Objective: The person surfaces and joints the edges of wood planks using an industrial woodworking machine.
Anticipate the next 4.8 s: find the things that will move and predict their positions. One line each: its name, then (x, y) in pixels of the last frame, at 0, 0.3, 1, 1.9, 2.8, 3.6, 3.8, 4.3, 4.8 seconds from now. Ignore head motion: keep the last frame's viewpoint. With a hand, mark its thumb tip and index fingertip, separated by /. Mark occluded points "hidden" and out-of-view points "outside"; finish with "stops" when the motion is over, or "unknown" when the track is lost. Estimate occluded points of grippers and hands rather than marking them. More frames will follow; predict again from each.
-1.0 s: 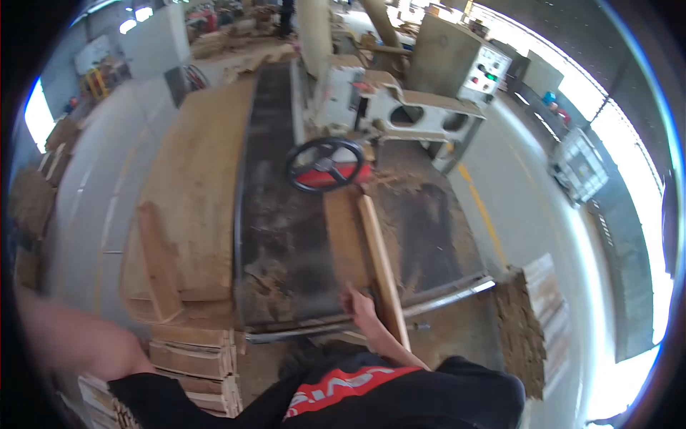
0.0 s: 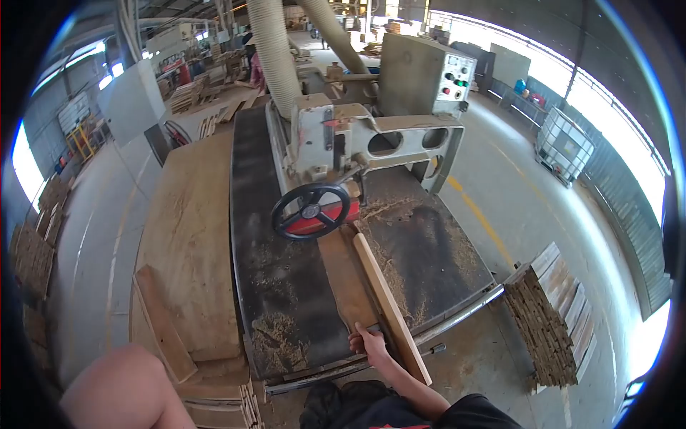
brown wooden plank: (345, 279) (348, 275) (350, 277) (350, 277) (342, 276) (340, 272) (336, 268) (324, 253) hidden
wooden plank with a pale wavy edge and a knot: (164, 324) (164, 324) (164, 324) (164, 324) (164, 324) (164, 324) (164, 324) (164, 324) (151, 396)
left hand: outside/(273, 385) (253, 331)/(268, 310) (379, 398)/(377, 378) (348, 348)/(344, 323) (347, 337)/(346, 326) (343, 327)/(343, 315) (317, 317)/(312, 299) (193, 359)/(164, 362) (203, 406)/(217, 373)
right hand: (357, 324)/(351, 338) (357, 323)/(351, 337) (357, 323)/(350, 337) (357, 323)/(354, 337) (359, 323)/(354, 336) (353, 311)/(351, 323) (348, 294)/(346, 306) (329, 297)/(329, 302) (308, 330)/(309, 329)

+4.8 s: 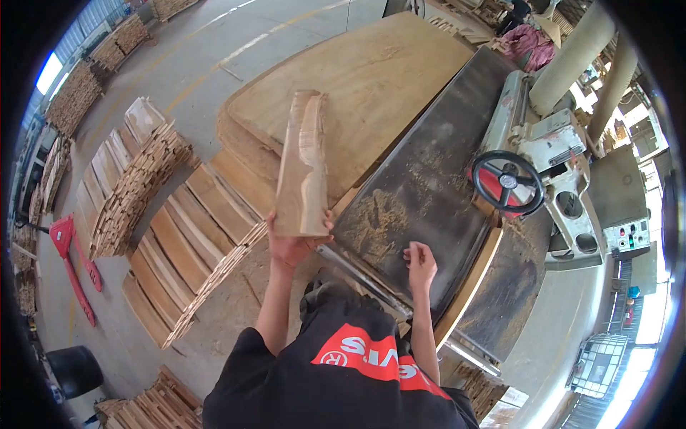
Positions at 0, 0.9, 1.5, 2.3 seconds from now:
wooden plank with a pale wavy edge and a knot: (303, 164) (413, 256) (448, 265) (467, 234)
left hand: (271, 209)/(319, 198) (373, 333)/(371, 297) (400, 322)/(419, 298) (432, 263)/(451, 241)
right hand: (412, 246)/(411, 245) (364, 323)/(364, 317) (411, 321)/(397, 321) (451, 268)/(439, 269)

